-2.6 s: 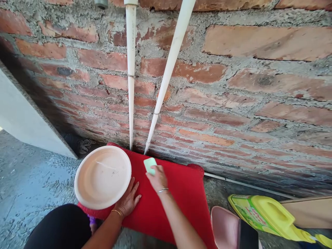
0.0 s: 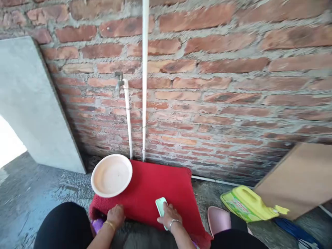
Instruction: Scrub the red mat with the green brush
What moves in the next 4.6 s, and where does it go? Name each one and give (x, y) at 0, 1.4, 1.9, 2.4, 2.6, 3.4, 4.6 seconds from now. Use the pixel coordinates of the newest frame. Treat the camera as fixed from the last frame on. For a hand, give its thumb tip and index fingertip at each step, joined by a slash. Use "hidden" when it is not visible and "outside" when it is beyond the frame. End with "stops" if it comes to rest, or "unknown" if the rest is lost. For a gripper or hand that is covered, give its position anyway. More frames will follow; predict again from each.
light green scrub brush: (162, 208) (130, 189) (140, 193) (166, 206) (157, 196) (160, 186) (201, 197)
right hand: (161, 220)/(162, 203) (124, 196)/(130, 189) (134, 200)/(140, 196) (153, 206)/(157, 203) (149, 198)/(153, 196) (155, 190)/(160, 188) (196, 199)/(201, 201)

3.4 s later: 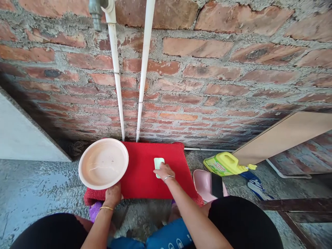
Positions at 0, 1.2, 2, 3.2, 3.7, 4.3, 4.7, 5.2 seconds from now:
light green scrub brush: (159, 165) (199, 169) (194, 179) (194, 187) (197, 188) (204, 189) (201, 184) (156, 158)
left hand: (118, 195)/(120, 188) (117, 196)/(119, 189) (124, 195)/(119, 189) (125, 198)/(120, 190) stops
right hand: (156, 171)/(160, 167) (194, 172)/(198, 172) (193, 186)/(194, 182) (195, 198)/(195, 189) (197, 194)/(197, 190) (202, 195)/(203, 192) (198, 187)/(199, 187) (153, 164)/(156, 160)

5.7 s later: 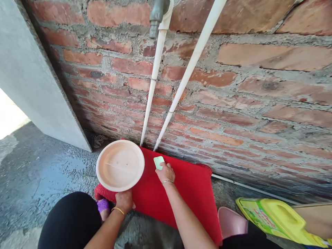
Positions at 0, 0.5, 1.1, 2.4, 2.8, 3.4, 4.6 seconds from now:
light green scrub brush: (160, 163) (171, 163) (164, 158) hidden hidden (225, 188) (230, 197)
right hand: (157, 170)/(159, 165) (171, 171)/(172, 165) (162, 164)/(164, 159) unknown

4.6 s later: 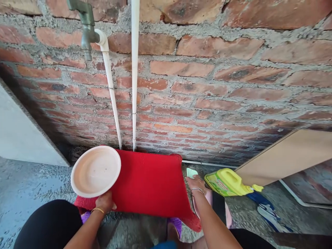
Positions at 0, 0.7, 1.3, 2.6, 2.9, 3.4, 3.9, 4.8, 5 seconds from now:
light green scrub brush: (192, 174) (139, 170) (165, 175) (150, 186) (170, 188) (158, 193) (171, 195) (195, 200) (180, 189)
right hand: (186, 176)/(190, 174) (138, 178)/(139, 172) (163, 183)/(166, 177) (151, 197)/(151, 189) (166, 196)/(170, 190) (159, 205)/(160, 196) unknown

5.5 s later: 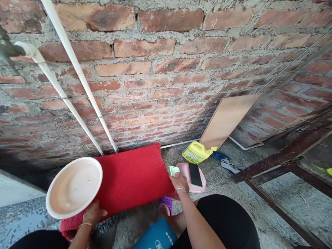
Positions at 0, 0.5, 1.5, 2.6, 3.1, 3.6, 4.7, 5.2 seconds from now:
light green scrub brush: (174, 172) (173, 172) (118, 212) (107, 207) (119, 203) (128, 206) (126, 198) (134, 197)
left hand: (102, 212)/(100, 208) (104, 214)/(101, 206) (114, 228)/(117, 197) (112, 214)/(104, 205) (122, 212)/(115, 200) (124, 214)/(118, 200) (124, 206)/(118, 195) (135, 206)/(129, 193)
right hand: (171, 175)/(175, 174) (169, 173)/(171, 176) (123, 218)/(120, 212) (139, 183)/(138, 182) stops

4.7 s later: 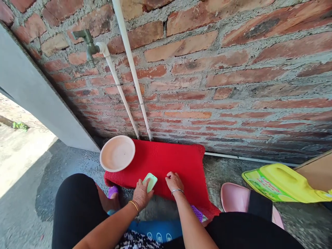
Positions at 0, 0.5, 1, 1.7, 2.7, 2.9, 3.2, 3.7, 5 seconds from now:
light green scrub brush: (150, 183) (158, 186) (163, 191) (145, 171) (156, 177) (141, 166) (163, 183) (165, 190) (137, 173)
left hand: (147, 188)/(144, 177) (156, 194)/(154, 180) (159, 199)/(158, 183) (149, 178)/(145, 169) (156, 185)/(154, 174) (146, 172)/(142, 165) (160, 189)/(159, 177) (161, 195)/(161, 182) (141, 180)/(138, 172)
right hand: (167, 177)/(166, 177) (168, 177)/(167, 176) (168, 176)/(167, 176) (183, 177)/(183, 176) (181, 177)/(180, 176) stops

